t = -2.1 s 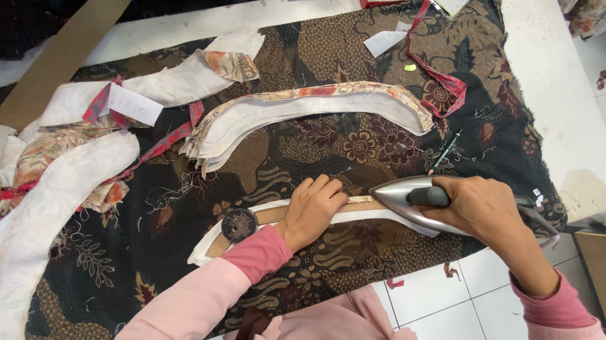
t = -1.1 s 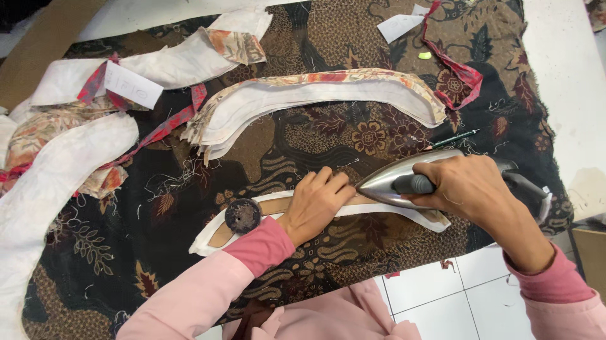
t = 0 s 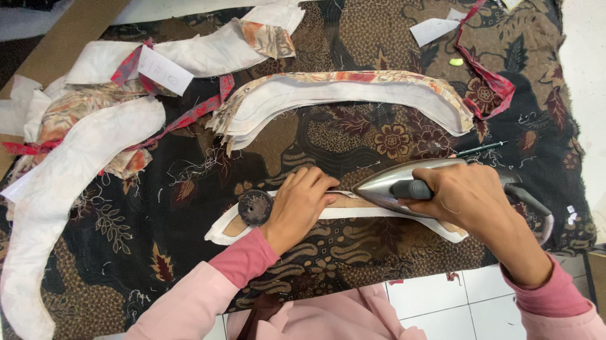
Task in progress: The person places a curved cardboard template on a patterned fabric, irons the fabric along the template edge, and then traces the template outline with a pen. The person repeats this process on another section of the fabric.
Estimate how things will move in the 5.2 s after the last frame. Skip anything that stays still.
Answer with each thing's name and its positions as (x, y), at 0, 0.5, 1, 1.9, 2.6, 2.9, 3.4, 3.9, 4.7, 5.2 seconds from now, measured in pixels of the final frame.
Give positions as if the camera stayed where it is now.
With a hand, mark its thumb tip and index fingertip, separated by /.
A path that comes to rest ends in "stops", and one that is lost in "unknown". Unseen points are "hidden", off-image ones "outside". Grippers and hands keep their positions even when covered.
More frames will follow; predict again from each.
clothes iron with dark handle: (423, 188) (417, 186) (403, 187) (393, 184) (380, 187) (363, 187) (361, 189) (336, 190) (334, 190) (312, 185)
left hand: (333, 198)/(334, 184) (327, 198)/(325, 196) (306, 201)/(304, 185) (307, 206)/(313, 200) (288, 204)/(289, 200) (285, 206)/(289, 197) (269, 206)/(268, 204) (250, 212)/(250, 192) (246, 213)/(248, 204) (239, 219)/(232, 198)
right hand: (402, 206)/(418, 184) (394, 202)/(412, 185) (389, 206)/(400, 185) (375, 204)/(390, 182) (364, 205)/(381, 185) (346, 207)/(363, 187) (346, 208)/(360, 187) (317, 210)/(335, 188) (317, 210)/(334, 188) (294, 209)/(304, 180)

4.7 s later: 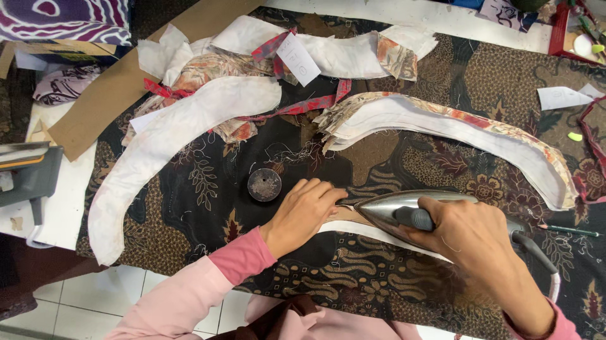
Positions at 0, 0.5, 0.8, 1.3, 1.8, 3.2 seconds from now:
clothes iron with dark handle: (426, 217) (405, 206) (402, 210) (393, 198) (376, 194) (341, 187)
left hand: (335, 210)/(339, 203) (326, 213)/(328, 192) (319, 212)/(315, 200) (316, 217)/(317, 210) (299, 217)/(299, 210) (285, 239)/(288, 221)
right hand: (404, 231)/(424, 215) (383, 222)/(398, 198) (384, 223)/(400, 201) (374, 214)/(388, 193) (360, 217)/(379, 195) (340, 206)/(342, 187)

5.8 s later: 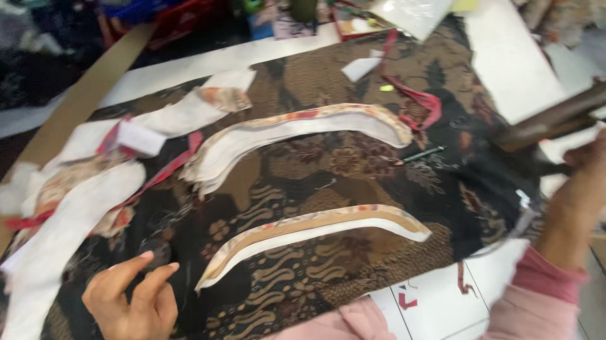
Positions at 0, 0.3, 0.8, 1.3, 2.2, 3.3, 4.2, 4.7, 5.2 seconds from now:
clothes iron with dark handle: (549, 137) (518, 120) (530, 112) stops
dark green pencil: (420, 155) (420, 155) (420, 155) (448, 215) (446, 249) (467, 249) (466, 251) (458, 249) (464, 251)
left hand: (156, 273)/(170, 265) (248, 247)/(265, 228) (323, 238)/(335, 218) (412, 226)/(423, 221) (427, 224)/(433, 223) (426, 224)/(431, 225) (427, 223)/(432, 224) (424, 224)/(431, 224) (421, 224)/(429, 225)
right hand: outside (537, 123)/(541, 125) (471, 176)/(480, 168) (477, 212)/(466, 200) (446, 237)/(456, 232) (450, 235)/(459, 230) (447, 235)/(456, 230) (446, 234)/(455, 230) (453, 238)/(461, 235)

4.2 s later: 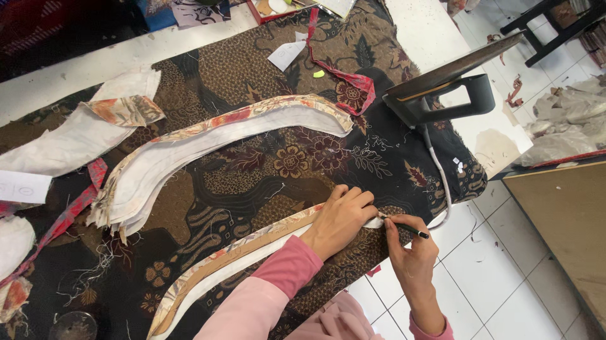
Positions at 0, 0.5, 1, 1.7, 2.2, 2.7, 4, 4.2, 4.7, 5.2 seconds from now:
dark green pencil: (405, 226) (401, 226) (408, 228) (402, 225) (401, 224) (395, 225) (385, 222) (376, 221) (374, 219) (383, 219)
left hand: (368, 215)/(373, 214) (366, 217)/(372, 215) (363, 217)/(371, 216) (364, 215)/(371, 215) (364, 215)/(370, 215) (361, 215)/(369, 215) (349, 216)/(352, 218) (348, 217)/(354, 218) (343, 217)/(353, 216) (338, 216)/(339, 216)
right hand: (389, 223)/(395, 217) (387, 222)/(394, 217) (393, 224)/(401, 220) (386, 222)/(392, 217) (386, 221)/(393, 216) (379, 224)/(385, 218) (370, 224)/(377, 219) (363, 225)/(369, 220) (358, 223)/(364, 216) (364, 221)/(372, 214)

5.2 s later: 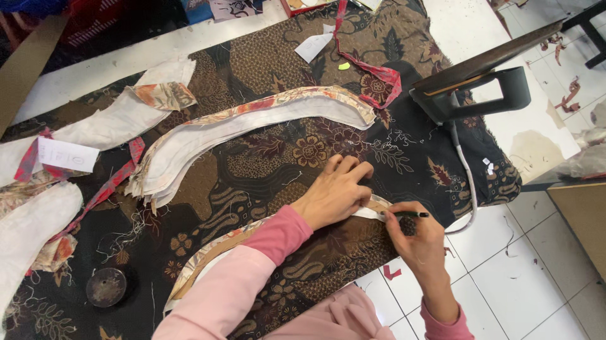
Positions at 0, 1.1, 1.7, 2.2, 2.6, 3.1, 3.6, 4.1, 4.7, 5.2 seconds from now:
dark green pencil: (406, 213) (384, 205) (377, 203) (360, 203) (346, 206) (341, 206) (320, 212) (316, 213) (268, 230) (247, 237)
left hand: (359, 205)/(361, 206) (348, 208)/(353, 200) (333, 210)/(336, 201) (309, 213)/(316, 205) (308, 213)/(314, 205) (287, 221)/(289, 217) (273, 228)/(274, 227) (273, 227)/(273, 227) (232, 247)/(232, 246) (231, 247)/(230, 240)
right hand: (385, 213)/(394, 206) (367, 206)/(373, 201) (360, 204)/(366, 198) (343, 204)/(348, 197) (331, 208)/(335, 201) (325, 207)/(329, 200) (304, 214)/(308, 210) (300, 217)/(305, 211) (257, 236)/(260, 230) (239, 246)/(240, 237)

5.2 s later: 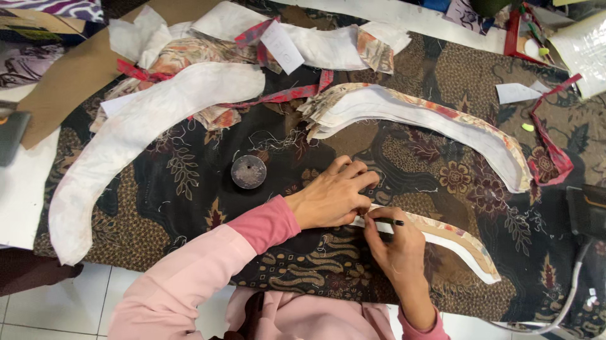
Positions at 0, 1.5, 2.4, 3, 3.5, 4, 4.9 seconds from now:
dark green pencil: (383, 220) (364, 214) (325, 217) (326, 217) (309, 226) (305, 233) (300, 241)
left hand: (355, 217)/(360, 211) (305, 215)/(310, 211) (290, 217)/(298, 207) (283, 217)/(288, 210) (275, 220)/(279, 217) (269, 216)/(280, 217) (271, 215)/(279, 217)
right hand: (369, 222)/(378, 216) (346, 213)/(353, 207) (310, 220)/(313, 214) (307, 218)/(310, 211) (290, 227)/(293, 220) (286, 231)/(289, 224) (283, 235)/(283, 228)

